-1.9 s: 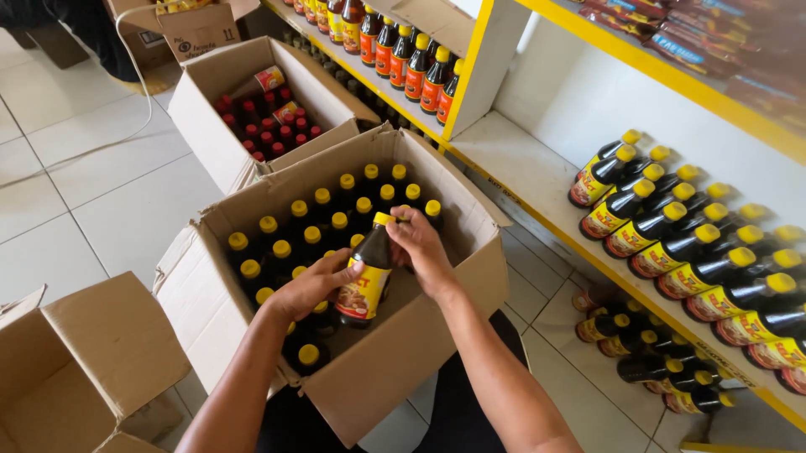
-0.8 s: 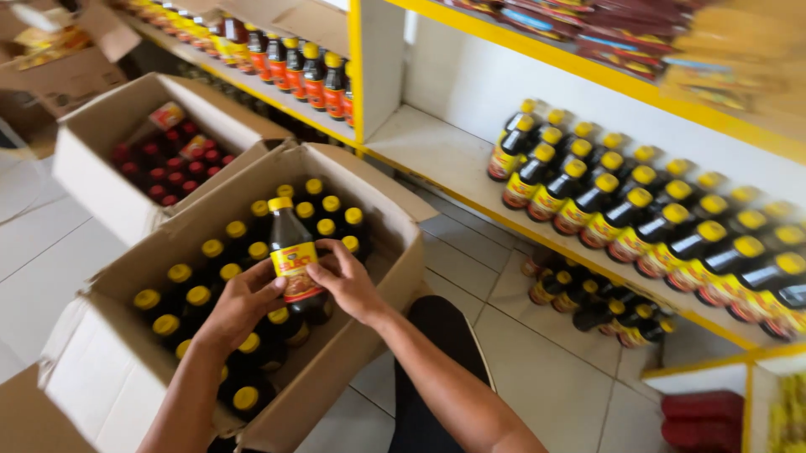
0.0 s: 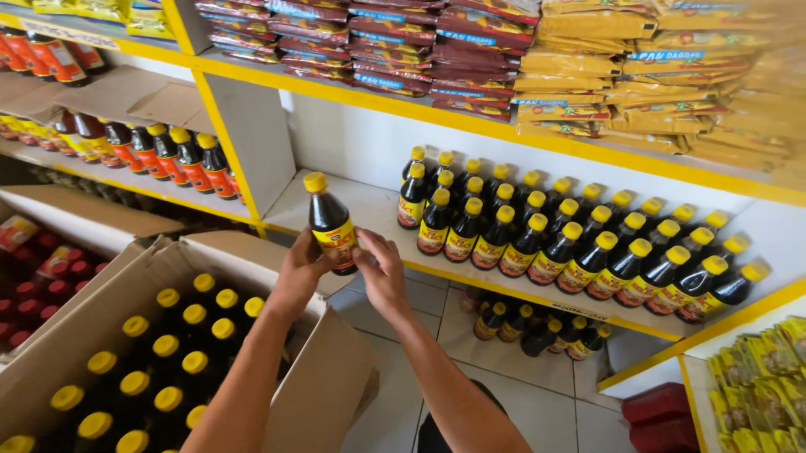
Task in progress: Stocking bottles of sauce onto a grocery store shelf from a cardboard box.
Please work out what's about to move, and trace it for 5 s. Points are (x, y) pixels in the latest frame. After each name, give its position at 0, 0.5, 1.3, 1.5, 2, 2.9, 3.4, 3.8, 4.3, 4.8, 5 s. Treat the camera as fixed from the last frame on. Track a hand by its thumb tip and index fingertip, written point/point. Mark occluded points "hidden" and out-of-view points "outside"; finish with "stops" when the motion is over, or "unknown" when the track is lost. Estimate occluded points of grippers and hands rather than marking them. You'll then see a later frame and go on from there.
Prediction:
dark sauce bottle with yellow cap: (332, 229) (385, 226) (399, 225) (400, 221) stops
dark sauce bottle with yellow cap: hidden hidden hidden hidden hidden hidden (253, 366) (255, 363) (226, 375) (213, 349) (206, 345)
left hand: (339, 253)/(333, 229) (387, 248)/(376, 210) (393, 246)/(386, 214) (393, 243)/(383, 223) (387, 240)/(383, 229) (362, 261)/(365, 243) (194, 345)/(202, 336) (229, 368)/(227, 355) (253, 399)/(221, 353) (188, 364)/(225, 354) (195, 364)/(216, 349)
right hand: (353, 252)/(355, 229) (394, 260)/(401, 231) (392, 267)/(406, 242) (392, 267)/(401, 246) (387, 274)/(396, 244) (373, 261)/(365, 253) (235, 352)/(233, 337) (254, 363)/(256, 358) (218, 369)/(210, 347) (217, 327)/(224, 327) (213, 337)/(218, 343)

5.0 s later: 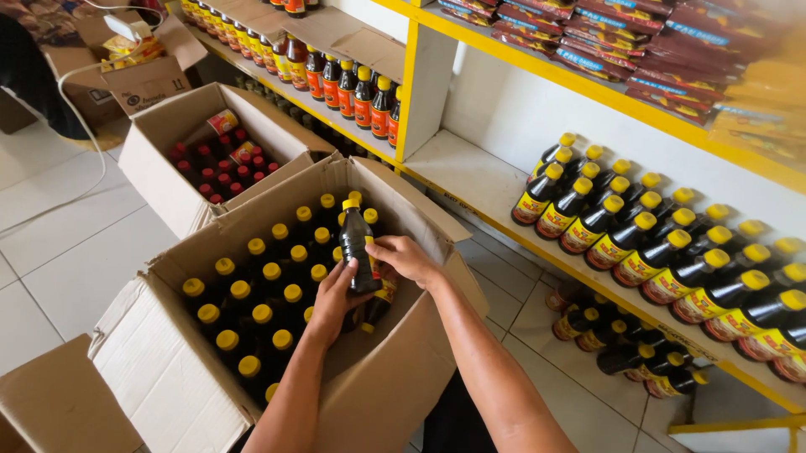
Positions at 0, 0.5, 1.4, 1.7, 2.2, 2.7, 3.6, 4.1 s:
dark sauce bottle with yellow cap: (359, 250) (350, 252) (474, 184) (483, 180) (493, 179) (513, 163) (523, 155) (518, 145)
left hand: (351, 261)/(361, 257) (339, 261)/(348, 256) (486, 199)/(471, 169) (491, 194)/(481, 168) (489, 193)/(481, 169) (501, 172)/(498, 169) (506, 166)/(509, 166) (498, 180)/(493, 163)
right hand: (369, 245)/(365, 252) (366, 254)/(363, 245) (490, 199)/(499, 177) (493, 212)/(500, 189) (485, 210)/(499, 190) (486, 191)/(505, 168) (491, 184)/(514, 165) (472, 201)/(477, 191)

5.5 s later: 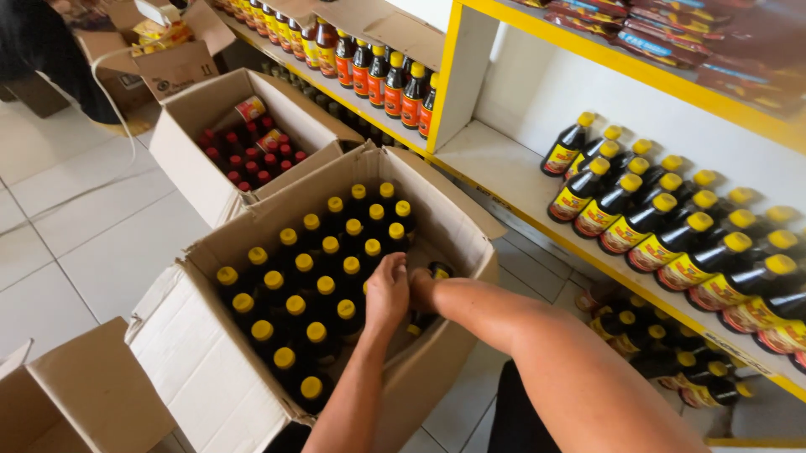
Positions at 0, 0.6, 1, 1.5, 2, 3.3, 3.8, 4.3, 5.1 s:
dark sauce bottle with yellow cap: (426, 299) (429, 309) (418, 307) (414, 253) (417, 254) (518, 191) (528, 188) (542, 177) (554, 175)
left hand: (400, 263)/(400, 253) (405, 271)/(405, 264) (399, 270)/(412, 271) (424, 280)/(410, 265) (435, 287)/(412, 262) (529, 216)/(512, 189) (524, 211)/(517, 181) (529, 204)/(521, 183) (538, 193)/(536, 187)
right hand: (404, 305)/(394, 298) (420, 323)/(406, 319) (443, 309)/(413, 291) (435, 250)/(437, 240) (443, 258)/(435, 237) (526, 229)/(533, 208) (520, 239)/(532, 213) (527, 225)/(540, 195) (509, 225)/(530, 197)

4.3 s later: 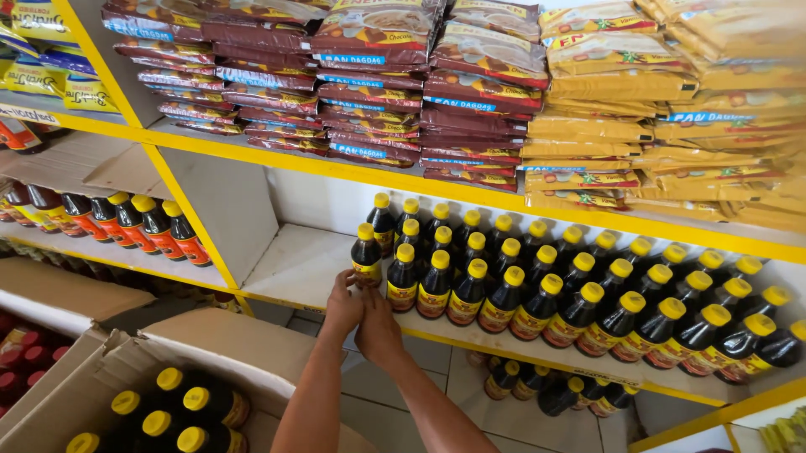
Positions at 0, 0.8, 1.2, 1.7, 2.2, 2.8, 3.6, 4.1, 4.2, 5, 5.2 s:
dark sauce bottle with yellow cap: (366, 257) (379, 248) (379, 242) stops
dark sauce bottle with yellow cap: outside outside outside outside outside outside outside outside outside outside (181, 398)
left hand: (364, 290)/(349, 270) (367, 276)/(368, 266) (371, 272)/(372, 263) (367, 281)/(368, 276) (171, 423)/(183, 407) outside outside outside outside outside (234, 450)/(216, 386)
right hand: (364, 322)/(364, 284) (349, 326)/(360, 286) (346, 320)/(361, 282) (365, 333)/(371, 301) (207, 433)/(208, 416) outside (175, 436)/(175, 441) outside outside outside (224, 415)/(229, 374)

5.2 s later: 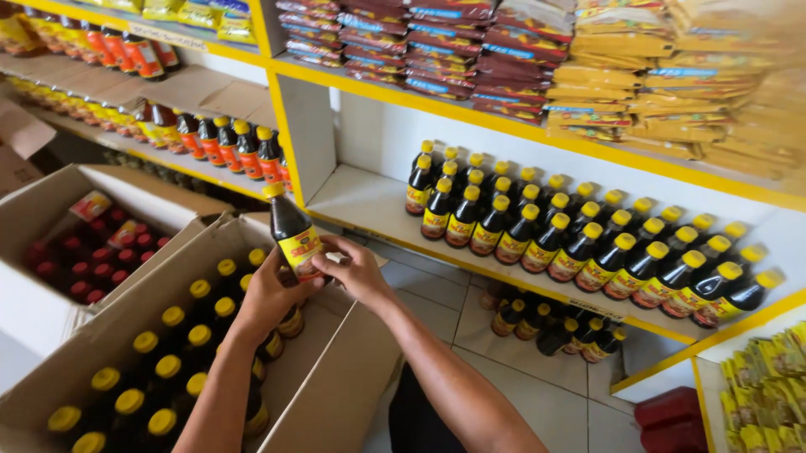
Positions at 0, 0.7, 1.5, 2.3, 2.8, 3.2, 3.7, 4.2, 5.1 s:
dark sauce bottle with yellow cap: (296, 235) (396, 203) (408, 209) stops
dark sauce bottle with yellow cap: hidden hidden hidden hidden hidden hidden (234, 405) (249, 378) (252, 310)
left hand: (321, 283)/(307, 246) (406, 236)/(382, 210) (404, 240)/(391, 207) (395, 235)/(395, 221) (394, 232)/(389, 220) (346, 231)/(347, 220) (220, 328)/(219, 317) (226, 339)/(243, 336) (253, 342)/(258, 319)
right hand: (315, 261)/(315, 242) (407, 246)/(407, 234) (402, 257)/(407, 236) (401, 256)/(412, 235) (402, 258)/(409, 239) (356, 258)/(351, 256) (230, 399)/(215, 389) (249, 363)/(233, 348) (273, 321)/(275, 319)

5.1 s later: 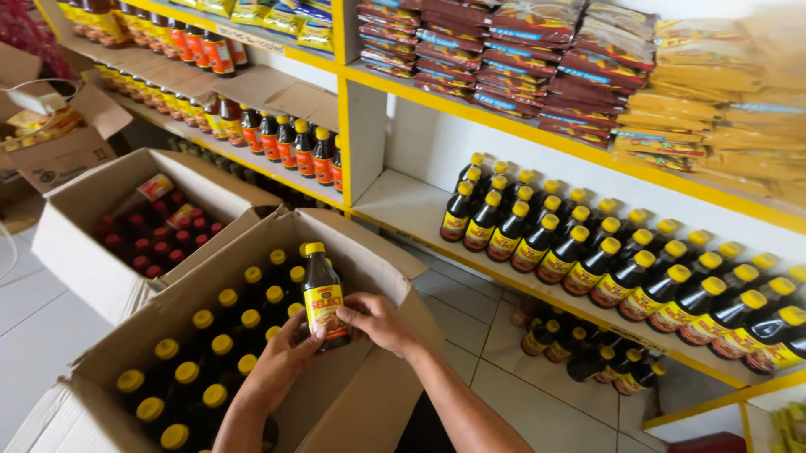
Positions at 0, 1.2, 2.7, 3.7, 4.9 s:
dark sauce bottle with yellow cap: (325, 298) (423, 210) (450, 180) (442, 190) (442, 190)
dark sauce bottle with yellow cap: hidden hidden hidden (303, 334) (283, 330)
left hand: (319, 329)/(320, 309) (415, 238)/(405, 211) (411, 223)/(421, 198) (277, 316)/(273, 309) (277, 367)/(287, 332)
right hand: (338, 311)/(336, 310) (419, 255)/(424, 232) (416, 208)/(438, 193) (285, 318)/(287, 318) (297, 338)/(292, 321)

